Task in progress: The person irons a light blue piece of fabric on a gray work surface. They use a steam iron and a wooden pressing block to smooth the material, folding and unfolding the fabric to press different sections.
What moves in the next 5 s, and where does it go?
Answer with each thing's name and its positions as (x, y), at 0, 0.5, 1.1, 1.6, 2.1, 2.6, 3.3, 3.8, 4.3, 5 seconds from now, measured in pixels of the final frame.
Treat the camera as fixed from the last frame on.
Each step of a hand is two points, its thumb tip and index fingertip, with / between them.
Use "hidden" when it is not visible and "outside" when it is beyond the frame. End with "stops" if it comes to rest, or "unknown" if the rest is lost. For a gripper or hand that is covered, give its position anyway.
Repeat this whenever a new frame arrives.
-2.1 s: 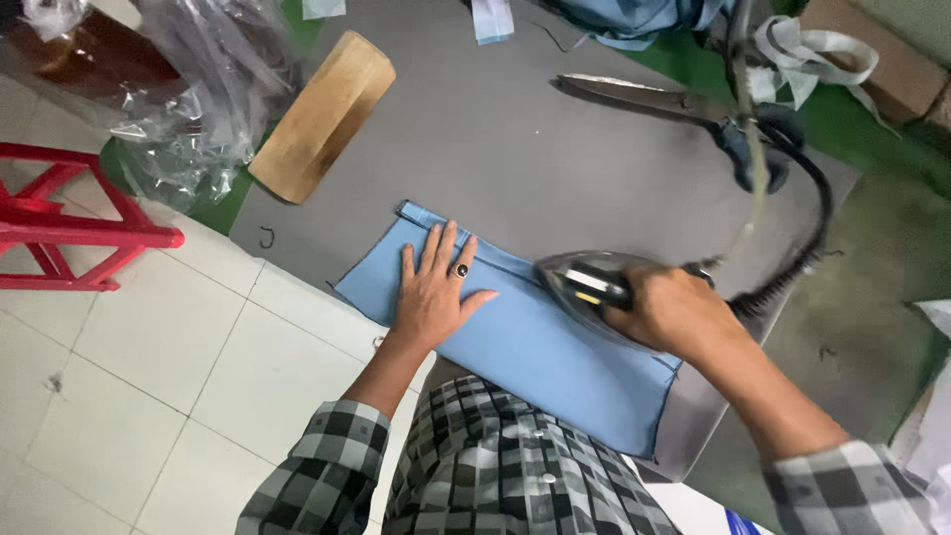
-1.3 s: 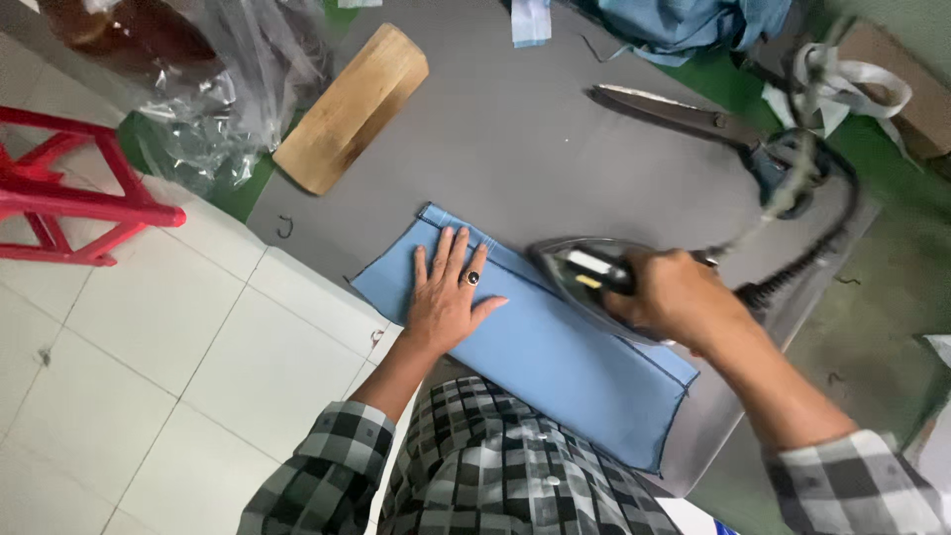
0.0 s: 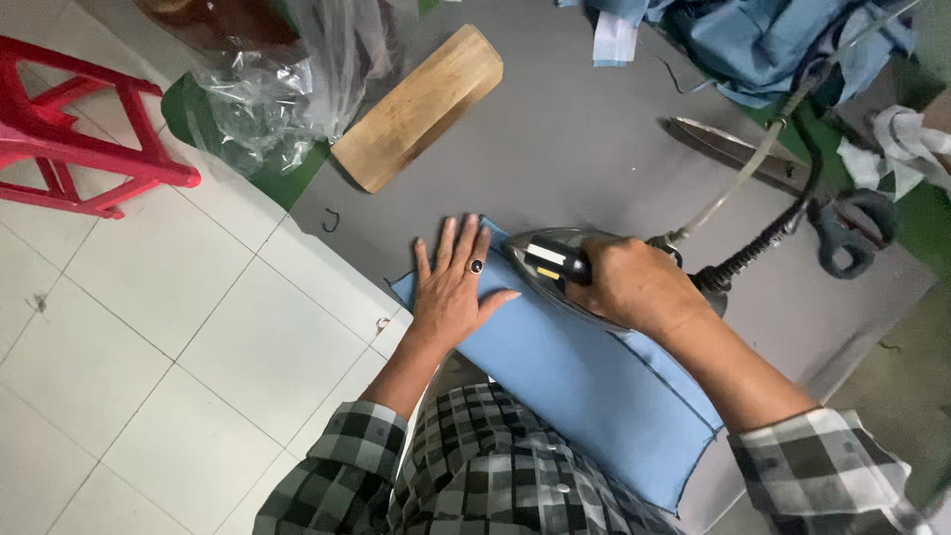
steam iron with black handle: (602, 278) (566, 257) (555, 242) (496, 205) (642, 306) (704, 381) (605, 290) (535, 237) (681, 328) (759, 430)
wooden pressing block: (418, 107) (418, 107) (418, 107) (418, 107) (418, 107) (418, 107) (418, 107) (428, 106) (484, 206) (572, 271)
left hand: (515, 294)/(485, 230) (496, 287)/(460, 241) (494, 279)/(462, 234) (492, 285)/(452, 247) (516, 285)/(510, 232) (506, 273)/(493, 217) (502, 268)/(489, 212) (461, 136)/(431, 89) (480, 237)/(501, 226) (564, 303)/(591, 289)
right hand: (573, 290)/(593, 277) (538, 271)/(558, 257) (503, 251)/(540, 237) (432, 217)/(486, 207) (608, 293)/(640, 289) (679, 399)/(695, 391) (568, 300)/(586, 287) (490, 241)/(515, 235) (641, 338)/(658, 337) (732, 446)/(744, 444)

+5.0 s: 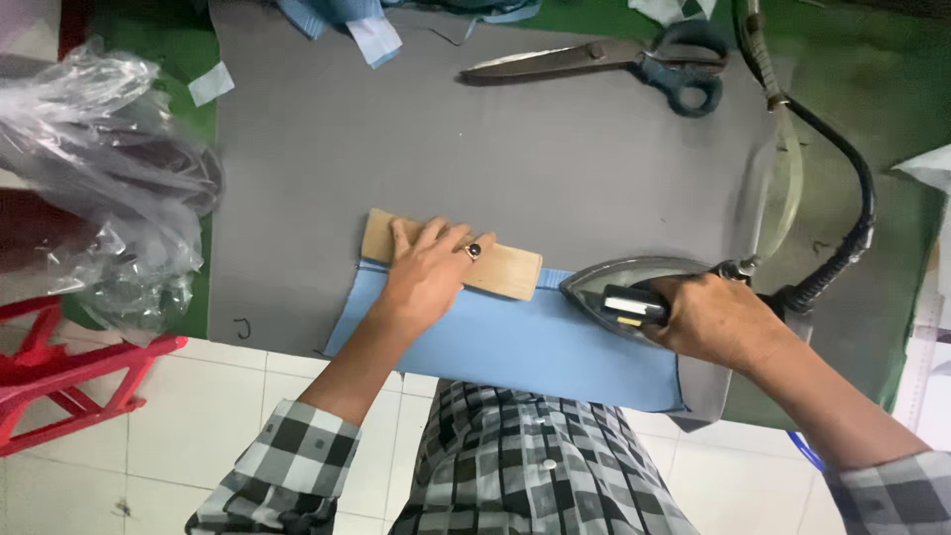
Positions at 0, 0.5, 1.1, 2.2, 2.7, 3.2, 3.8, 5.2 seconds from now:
steam iron with black handle: (672, 302) (671, 301) (554, 273) (707, 308) (684, 303) (583, 286) (449, 274) (616, 271)
wooden pressing block: (452, 254) (375, 212) (353, 181) (352, 202) (312, 183) stops
left hand: (457, 286)/(477, 259) (399, 238)/(393, 173) (384, 205)/(360, 142) (365, 234)/(362, 182) (470, 308)/(455, 249) (433, 296)/(396, 239) (362, 277)/(334, 231) (451, 252)/(432, 196)
right hand: (654, 329)/(668, 320) (649, 331)/(658, 304) (516, 294)/(534, 283) (689, 336)/(699, 319) (632, 341)/(675, 315) (524, 307)/(563, 291) (415, 289)/(428, 289) (597, 298)/(609, 277)

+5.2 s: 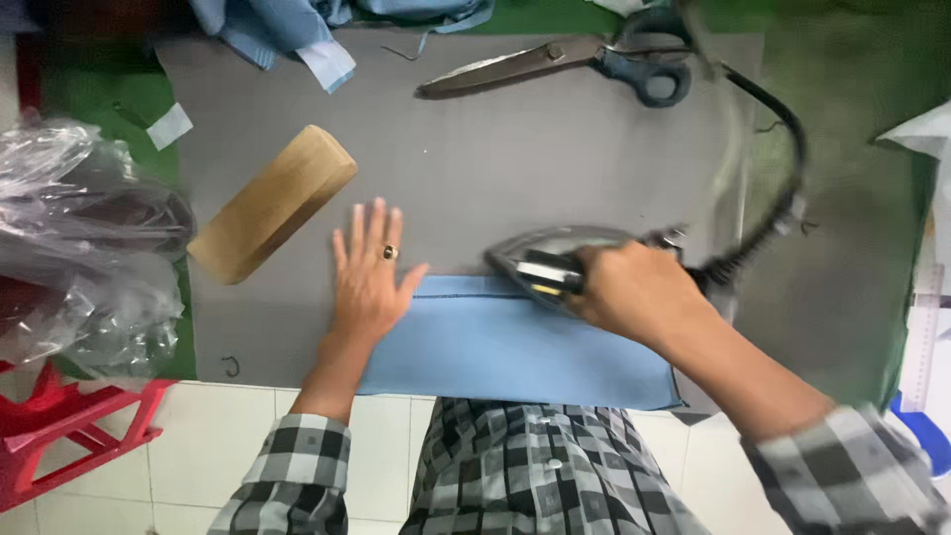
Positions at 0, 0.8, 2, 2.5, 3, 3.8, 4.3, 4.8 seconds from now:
steam iron with black handle: (597, 272) (532, 271) (728, 307) (772, 337) (854, 232) (854, 167) stops
wooden pressing block: (273, 204) (273, 204) (489, 280) (561, 286) (632, 294) (384, 181) (251, 158) (251, 158)
light blue fabric sleeve piece: (508, 343) (508, 343) (508, 343) (508, 343) (508, 343) (508, 343) (504, 338) (492, 310)
left hand: (428, 267)/(402, 213) (413, 304)/(390, 249) (507, 313)/(526, 270) (568, 322)/(594, 277) (649, 329)/(664, 285) (431, 219)/(424, 155) (352, 280)/(354, 258) (269, 247)/(287, 237)
right hand: (578, 304)/(589, 279) (506, 302)/(513, 291) (705, 336)/(713, 320) (744, 342)/(755, 322) (845, 245)/(872, 248) (721, 287)/(729, 282) (657, 295)/(661, 292) (741, 266)/(732, 269)

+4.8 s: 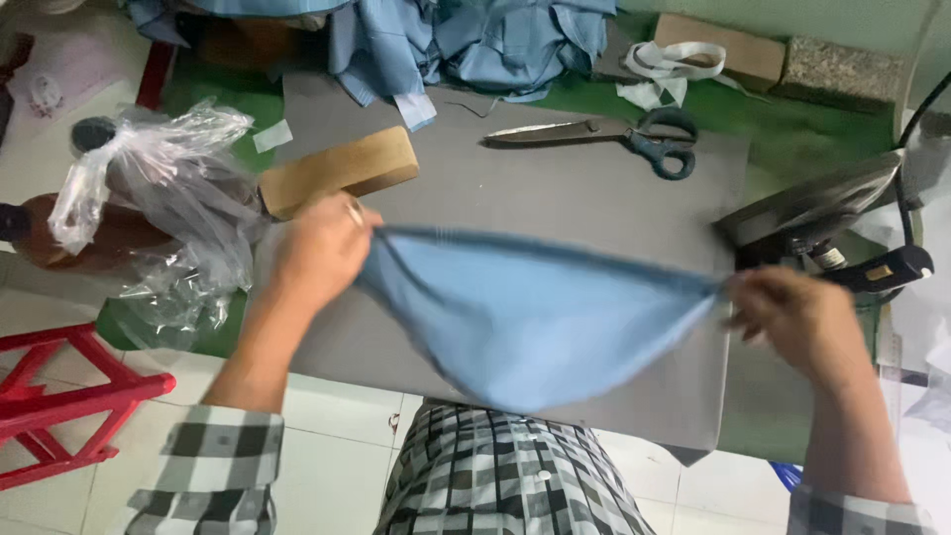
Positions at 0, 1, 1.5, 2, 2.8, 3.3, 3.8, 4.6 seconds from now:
steam iron with black handle: (825, 235) (825, 235) (825, 235) (817, 222) (666, 266) (509, 321) (374, 314) (675, 301)
light blue fabric sleeve piece: (535, 312) (534, 268) stops
left hand: (362, 234)/(376, 229) (417, 343)/(428, 308) (510, 366)/(505, 314) (581, 385)/(587, 331) (495, 295)/(478, 252) (410, 312)/(393, 270) (277, 347)/(258, 321) (440, 268)/(414, 222)
right hand: (740, 297)/(733, 300) (630, 374)/(642, 335) (640, 387)/(685, 341) (806, 253)/(829, 260) (631, 228)/(671, 247) (451, 345)/(492, 336) (320, 351)/(361, 335) (681, 246)/(705, 289)

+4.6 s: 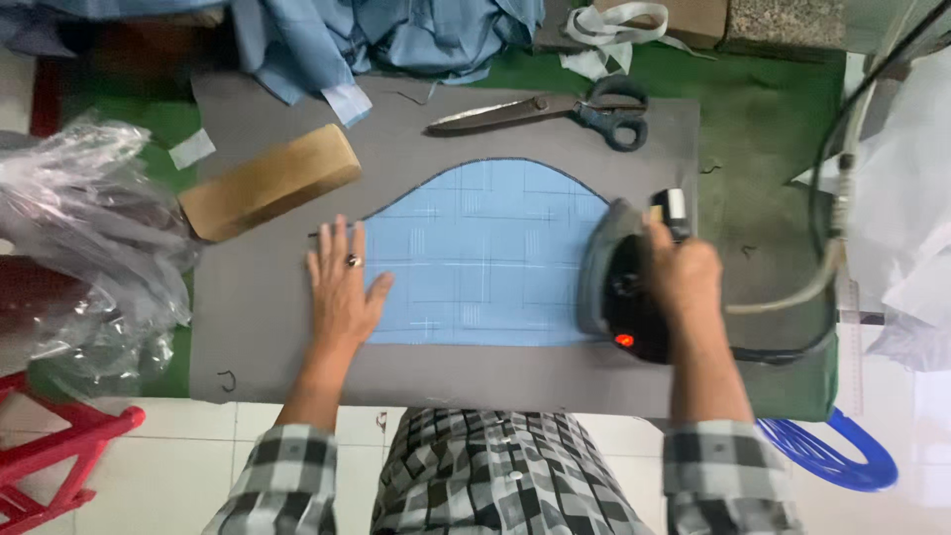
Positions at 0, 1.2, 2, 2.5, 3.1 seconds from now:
steam iron with black handle: (636, 278) (361, 330) (615, 324) (676, 328) (716, 348)
wooden pressing block: (270, 183) (273, 181) (394, 338) (392, 330) (539, 329)
left hand: (392, 272)/(358, 226) (294, 211)/(267, 163) (421, 364)/(433, 328) (420, 359)/(436, 317) (572, 359)/(574, 327)
right hand: (636, 222)/(664, 262) (298, 371)/(344, 349) (593, 350)/(611, 344) (658, 339)/(672, 344) (698, 340)/(709, 335)

